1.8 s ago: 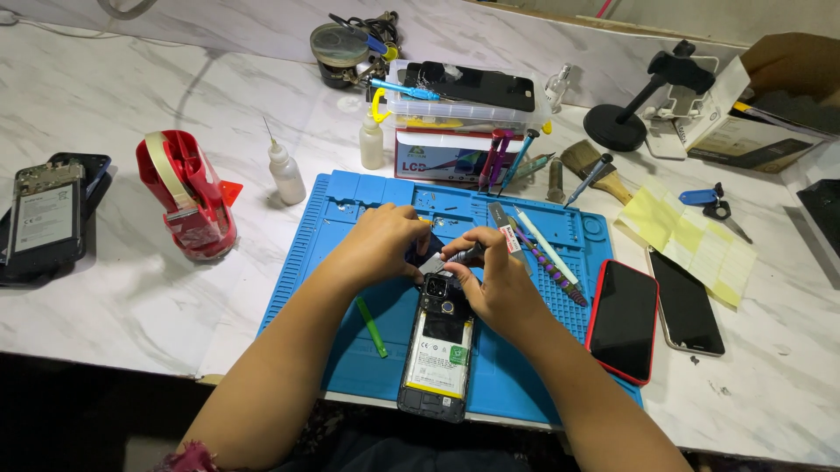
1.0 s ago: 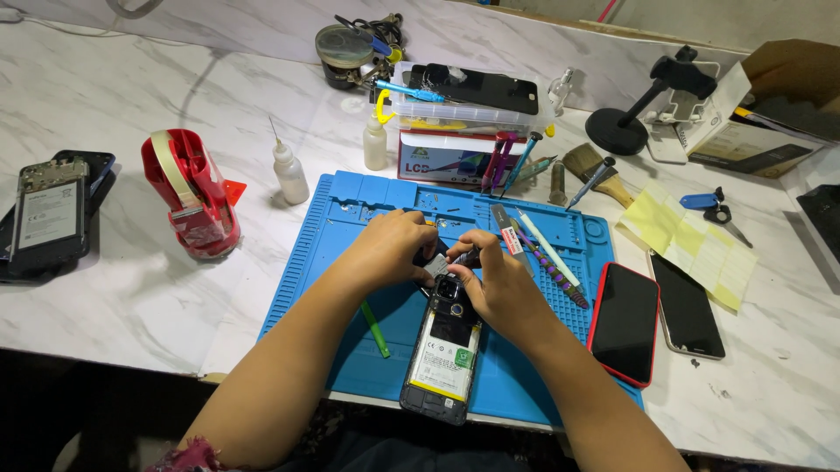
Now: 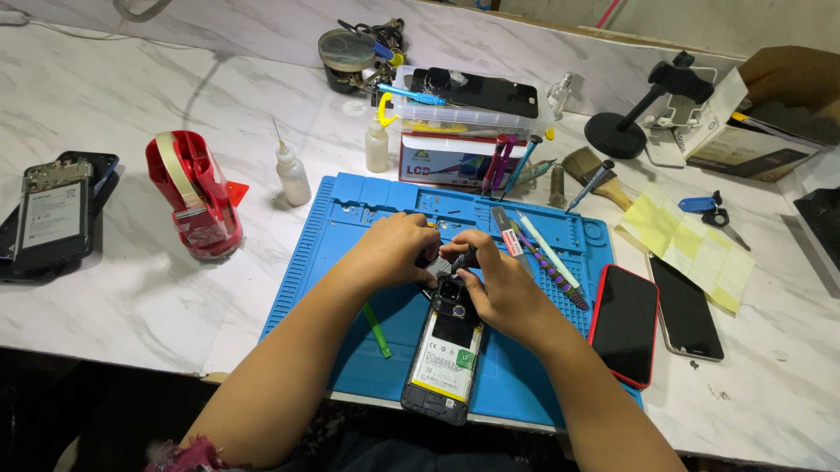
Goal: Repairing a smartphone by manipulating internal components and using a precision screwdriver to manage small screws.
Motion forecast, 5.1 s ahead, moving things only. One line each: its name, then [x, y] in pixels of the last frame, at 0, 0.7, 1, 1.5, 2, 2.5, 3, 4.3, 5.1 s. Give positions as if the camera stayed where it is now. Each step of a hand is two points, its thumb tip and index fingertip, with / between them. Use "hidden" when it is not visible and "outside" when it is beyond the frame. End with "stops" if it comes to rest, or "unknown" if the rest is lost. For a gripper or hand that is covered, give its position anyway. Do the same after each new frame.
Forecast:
left hand: [430, 285]/[427, 260] [353, 238]/[351, 238] [352, 259]/[351, 248] [362, 275]/[355, 247] [362, 273]/[366, 261] [356, 256]/[373, 244] [361, 274]/[370, 262] [372, 256]/[378, 248] [441, 256]/[450, 239]
right hand: [456, 271]/[454, 241] [455, 273]/[468, 248] [456, 273]/[475, 242] [461, 271]/[470, 245] [451, 278]/[458, 256] [451, 280]/[448, 260] [453, 280]/[458, 256] [454, 280]/[464, 259] [452, 276]/[454, 252]

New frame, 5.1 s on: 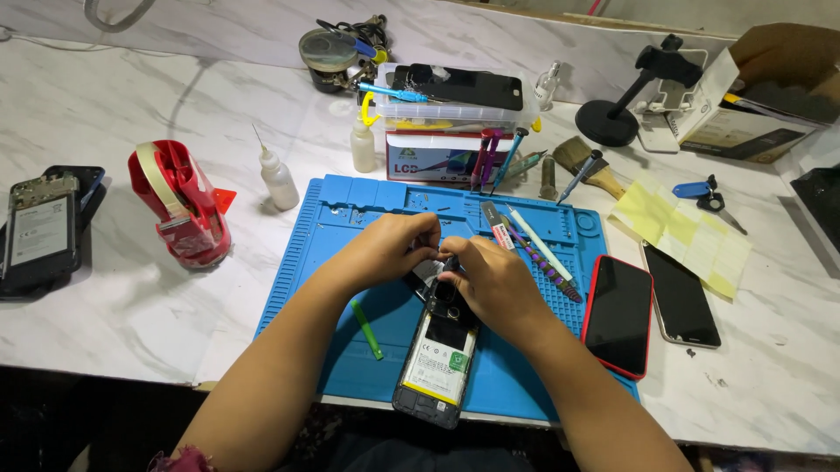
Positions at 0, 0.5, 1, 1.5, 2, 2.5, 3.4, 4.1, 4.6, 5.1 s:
grey precision screwdriver: [450, 264] [484, 241] [497, 236] [498, 234] [501, 235] [500, 237] [499, 236] [502, 237] [500, 238] [495, 238]
left hand: [432, 255]/[440, 238] [449, 254]/[445, 249] [450, 244]/[447, 240] [450, 244]/[447, 239] [450, 243]/[448, 239] [452, 242]/[449, 237] [449, 243]/[446, 237] [450, 245]/[446, 239] [450, 247]/[446, 241] [454, 253]/[452, 240]
right hand: [443, 275]/[443, 251] [457, 250]/[485, 226] [472, 240]/[510, 218] [477, 240]/[514, 220] [477, 240]/[517, 220] [476, 242]/[515, 223] [476, 240]/[515, 221] [478, 239]/[519, 223] [476, 241]/[515, 222] [474, 242]/[507, 222]

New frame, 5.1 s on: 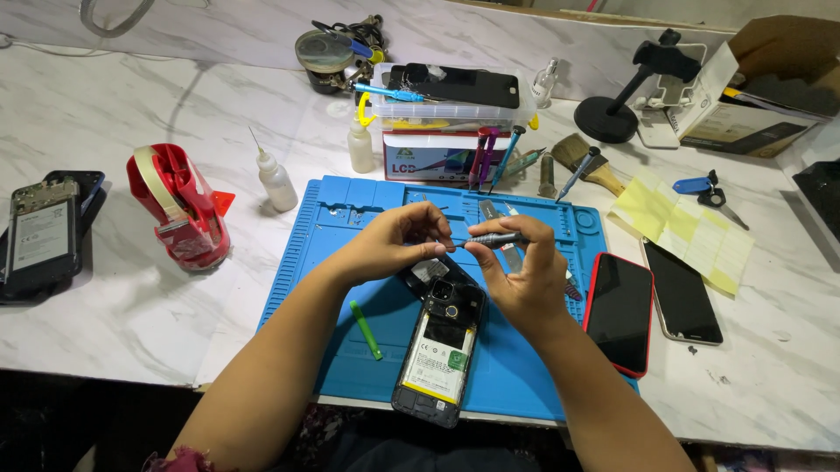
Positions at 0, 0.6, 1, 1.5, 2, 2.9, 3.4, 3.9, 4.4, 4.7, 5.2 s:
grey precision screwdriver: [493, 239] [478, 255] [476, 255] [471, 257] [470, 263] [474, 266] [473, 273] [458, 282] [476, 251] [458, 264] [469, 275]
left hand: [453, 254]/[450, 241] [380, 168]/[384, 184] [369, 163]/[374, 178] [371, 166]/[376, 178] [372, 168]/[378, 181] [379, 169]/[381, 185] [474, 306]/[459, 314] unknown
right hand: [472, 243]/[505, 222] [460, 271]/[464, 242] [462, 272]/[461, 241] [459, 272]/[455, 243] [460, 282]/[459, 251] [450, 279]/[465, 251] [459, 286]/[467, 259] [463, 300]/[448, 273] [485, 269]/[461, 230] [439, 284]/[452, 252] [486, 293]/[462, 252]

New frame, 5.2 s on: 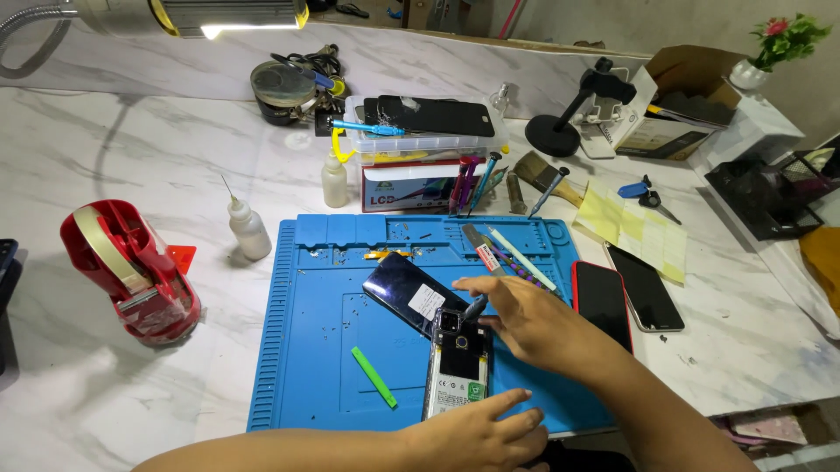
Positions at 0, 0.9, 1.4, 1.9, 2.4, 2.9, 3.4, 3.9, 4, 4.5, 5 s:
grey precision screwdriver: [474, 309] [486, 288] [487, 290] [478, 313] [483, 348] [480, 276] [540, 257] [534, 268] [527, 274] [523, 280] [518, 282]
opened smartphone with exposed battery: [459, 380] [459, 380] [459, 380] [459, 380] [461, 362] [439, 310] stops
left hand: [521, 469]/[548, 460] [528, 374]/[535, 374] [400, 257]/[402, 251] [331, 292]/[335, 287] [352, 315]/[351, 306] [350, 307]/[358, 297] [435, 281]/[435, 261] [457, 292]/[455, 267] [460, 294]/[457, 269] stops
right hand: [490, 324]/[466, 289] [477, 305]/[486, 279] [481, 302]/[479, 278] [500, 311]/[474, 305] [493, 363]/[452, 325] [482, 292]/[478, 271] [540, 253]/[554, 244] [518, 279]/[563, 238] [508, 282]/[547, 245] [503, 289]/[541, 252] [499, 291]/[532, 257]

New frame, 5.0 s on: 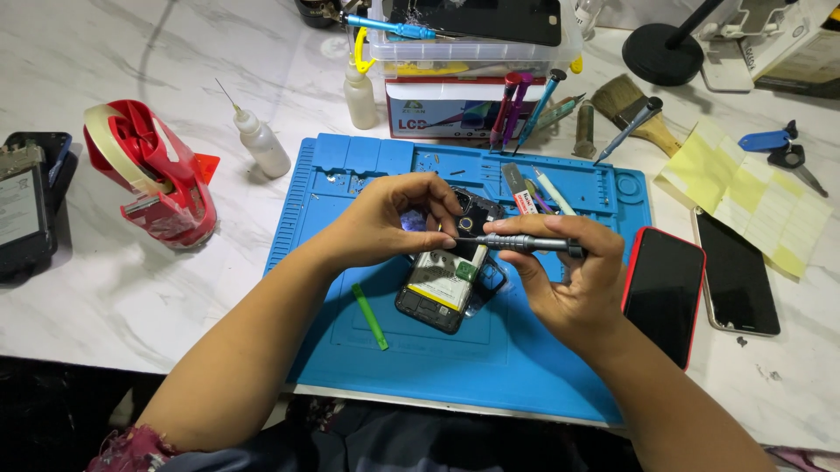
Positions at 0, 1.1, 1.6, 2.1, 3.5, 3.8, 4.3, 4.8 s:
grey precision screwdriver: [522, 243] [453, 301] [423, 313] [437, 312] [459, 305] [450, 316] [444, 320] [430, 326]
left hand: [458, 248]/[459, 219] [368, 200]/[370, 188] [365, 214]/[367, 200] [344, 243]/[352, 236] [374, 225]/[379, 222] [399, 222]/[407, 213] [418, 239]/[436, 237] [420, 271]/[434, 267]
right hand: [498, 250]/[546, 214] [444, 312]/[442, 278] [426, 320]/[412, 297] [422, 333]/[441, 304] [443, 336]/[462, 290] [435, 339]/[453, 305] [441, 338]/[437, 319] [443, 329]/[429, 323]

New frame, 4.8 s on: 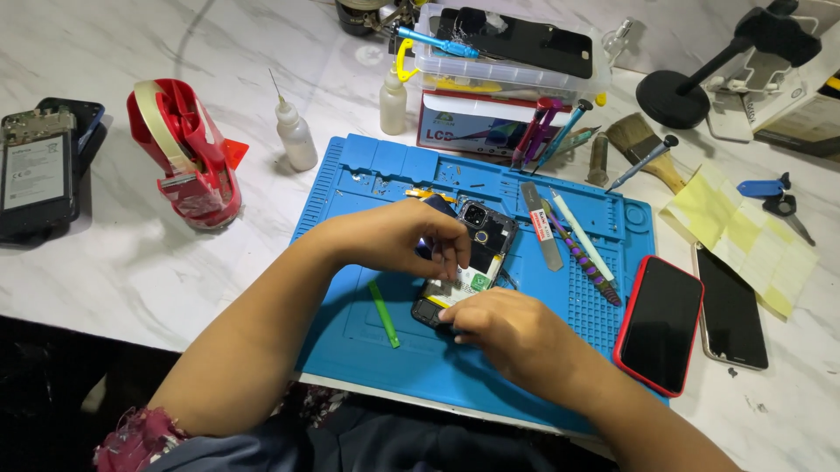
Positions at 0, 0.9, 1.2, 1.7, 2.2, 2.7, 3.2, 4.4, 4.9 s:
grey precision screwdriver: [453, 328] [535, 292] [535, 290] [486, 302] [482, 306] [485, 305] [464, 330] [482, 314] [486, 311]
left hand: [444, 275]/[459, 272] [467, 269]/[477, 253] [463, 269]/[479, 251] [430, 244]/[439, 232] [420, 238]/[423, 226] [419, 240]/[422, 227] [405, 227]/[405, 220] [355, 254]/[364, 250] [357, 247]/[368, 254]
right hand: [463, 332]/[453, 325] [507, 305]/[556, 292] [507, 300]/[552, 286] [470, 325]/[484, 284] [466, 330]/[478, 290] [468, 329]/[479, 288] [478, 345]/[453, 324] [471, 337]/[478, 298] [470, 336]/[482, 293]

